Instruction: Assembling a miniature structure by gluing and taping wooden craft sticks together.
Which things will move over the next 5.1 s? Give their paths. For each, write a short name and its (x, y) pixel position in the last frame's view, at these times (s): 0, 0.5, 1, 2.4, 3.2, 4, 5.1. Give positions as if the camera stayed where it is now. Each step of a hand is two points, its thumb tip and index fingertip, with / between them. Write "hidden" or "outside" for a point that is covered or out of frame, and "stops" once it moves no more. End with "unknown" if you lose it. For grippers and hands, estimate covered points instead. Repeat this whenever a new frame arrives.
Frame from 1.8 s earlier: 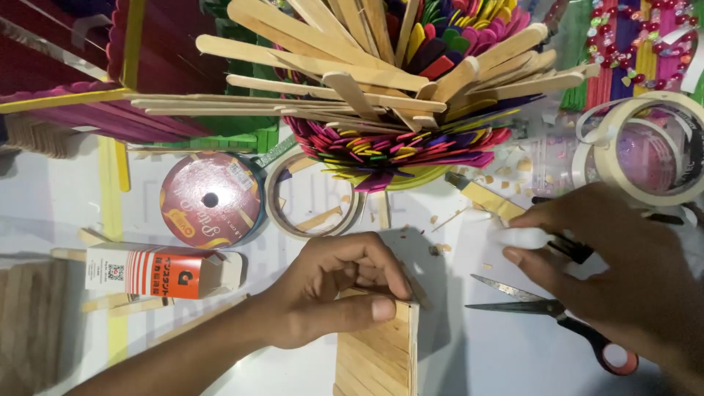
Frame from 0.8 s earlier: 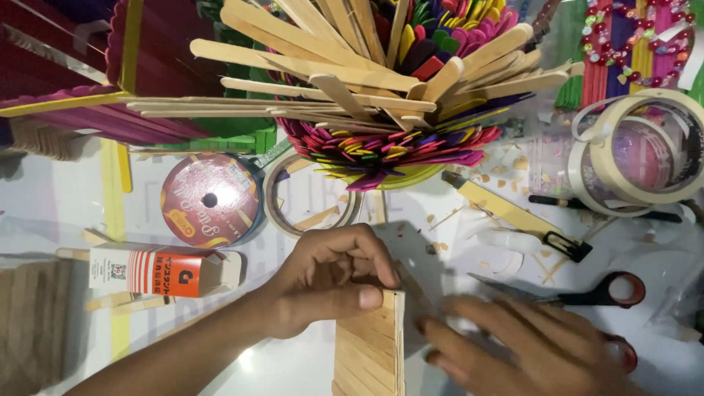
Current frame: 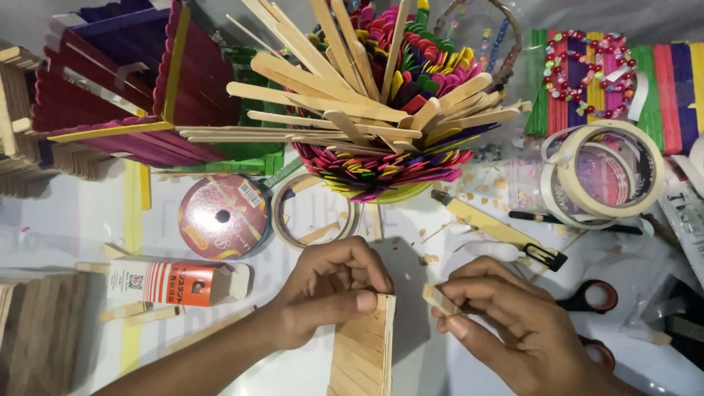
wooden craft stick panel: (362, 346) (376, 354) (378, 358) (378, 354) (383, 352) stops
short stacked wooden stick piece: (441, 300) (457, 311) (440, 320) (456, 311) (443, 308) (437, 305) (435, 302)
left hand: (375, 301)/(380, 289) (393, 312)/(395, 302) (398, 317)/(403, 309) (402, 304)/(405, 296) (408, 305)/(409, 298) (409, 307)/(408, 300) (411, 307)/(406, 304)
right hand: (455, 323)/(439, 293) (456, 328)/(469, 320) (451, 339)/(464, 320) (456, 325)/(455, 291) (449, 325)/(459, 298) (445, 320)/(453, 298) (444, 320)/(450, 306)

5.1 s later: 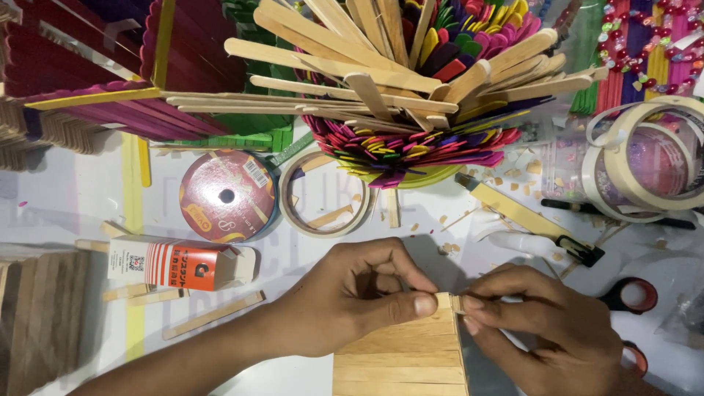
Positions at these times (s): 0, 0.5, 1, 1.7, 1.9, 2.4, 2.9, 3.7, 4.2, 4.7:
wooden craft stick panel: (400, 352) (413, 351) (409, 353) (406, 358) (404, 360) (417, 363) (417, 361) (438, 363) (454, 364) (431, 357)
short stacked wooden stick piece: (459, 304) (460, 295) (458, 298) (458, 311) (456, 316) (457, 325) (455, 318) (473, 339) (466, 332) (445, 310)
left hand: (430, 305)/(424, 301) (433, 301)/(424, 300) (433, 303)/(423, 303) (436, 310)/(428, 312) (434, 315)/(425, 313) (432, 324)/(425, 323) (434, 319)/(427, 315) (443, 361)/(441, 374) (444, 351)/(432, 357) (431, 327)/(416, 324)
right hand: (465, 319)/(474, 306) (472, 306)/(470, 292) (470, 314)/(471, 306) (461, 321)/(466, 319) (457, 321)/(463, 323) (459, 339)/(460, 328) (455, 330)/(455, 317) (509, 379)/(498, 381) (476, 349)/(480, 353) (483, 332)/(459, 328)

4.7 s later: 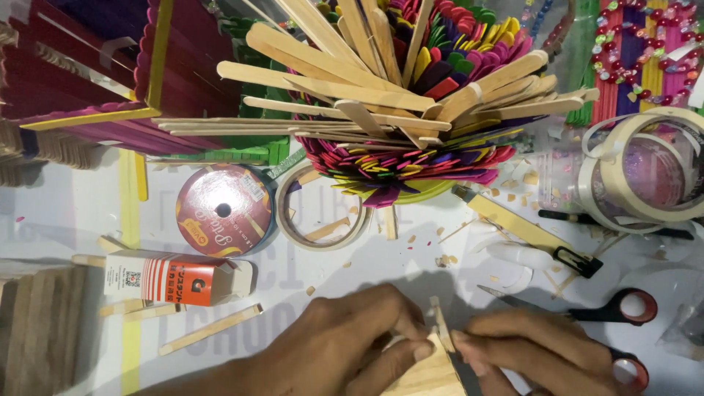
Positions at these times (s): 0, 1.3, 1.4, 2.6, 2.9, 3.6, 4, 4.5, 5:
wooden craft stick panel: (427, 374) (441, 388) (436, 381) (423, 377) (408, 377) (393, 380) (401, 375) (401, 385) (397, 377)
short stacked wooden stick piece: (441, 324) (447, 357) (441, 348) (445, 310) (449, 324) (445, 347) (448, 335) (451, 343) (453, 334)
left hand: (427, 344)/(412, 340) (415, 395)/outside outside/(418, 395) (433, 334)/(434, 322) (432, 334)/(441, 322) (434, 349)/(433, 343) (429, 337)/(434, 319) (432, 337)/(446, 315) (427, 326)/(447, 312)
right hand: (481, 347)/(456, 342) (487, 299)/(500, 266) (475, 387)/(460, 364) (463, 356)/(463, 324) (463, 342)/(460, 328) (448, 356)/(452, 347) (473, 358)/(457, 331) (457, 358)/(463, 342) (472, 348)/(475, 331)

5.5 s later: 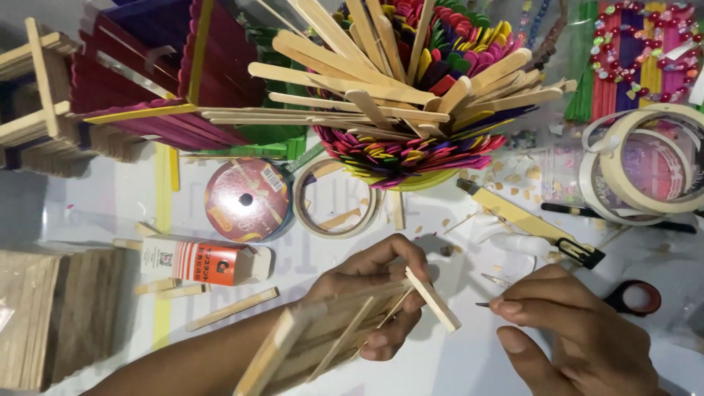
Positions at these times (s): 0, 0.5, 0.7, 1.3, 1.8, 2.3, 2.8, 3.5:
wooden craft stick panel: (330, 335) (367, 361) (407, 350) (449, 331) (450, 329) (450, 330) (432, 334) (436, 325)
short stacked wooden stick piece: (432, 299) (439, 306) (426, 272) (401, 287) (398, 284) (397, 284) (387, 273) (402, 265)
left hand: (400, 290)/(420, 277) (405, 288)/(427, 277) (377, 280)/(403, 267) (392, 353)/(398, 331) (399, 340)/(399, 327) (394, 335)/(397, 321) (405, 325)/(379, 265) (177, 325)/(184, 303)
right hand: (504, 326)/(509, 304) (528, 351)/(540, 333) (554, 392)/(520, 355) (495, 361)/(501, 344) (496, 352)/(503, 340) (495, 355)/(503, 342) (470, 387)/(487, 354) outside/(473, 370)

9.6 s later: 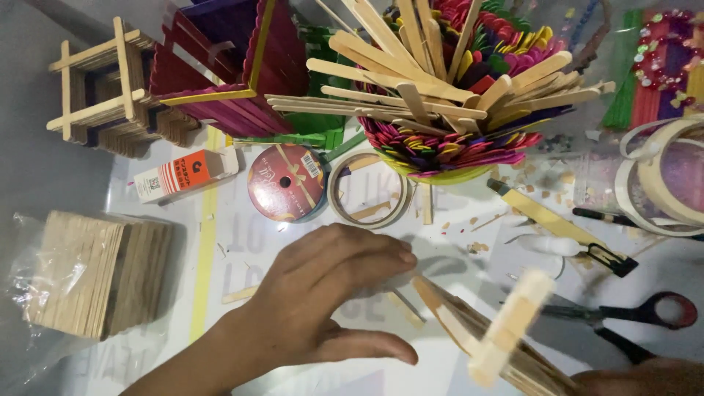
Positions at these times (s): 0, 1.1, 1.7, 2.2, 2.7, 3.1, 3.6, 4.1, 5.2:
wooden craft stick panel: hidden (333, 324) (287, 324) (347, 324) (328, 321) (373, 348) (390, 350) (368, 340) (360, 335)
small white glue bottle: (550, 245) (550, 245) (550, 245) (550, 245) (644, 278) (555, 309) (524, 348) (502, 274) (519, 263)
short stacked wooden stick piece: hidden (352, 256) (328, 273) (392, 257) (363, 251) (424, 311) (411, 286) (392, 290) (378, 289)
short stacked wooden stick piece: (405, 307) (396, 304) (453, 281) (452, 287) (452, 287) (452, 287) (452, 287) (452, 287) (450, 278)
left hand: (416, 353)/(405, 264) (324, 259)/(350, 252) (344, 293)/(354, 277) (355, 255)/(396, 251) (332, 247)/(373, 247) (397, 257)/(417, 272) (384, 243)/(418, 268) (361, 239)/(403, 278) (346, 239)/(389, 276)

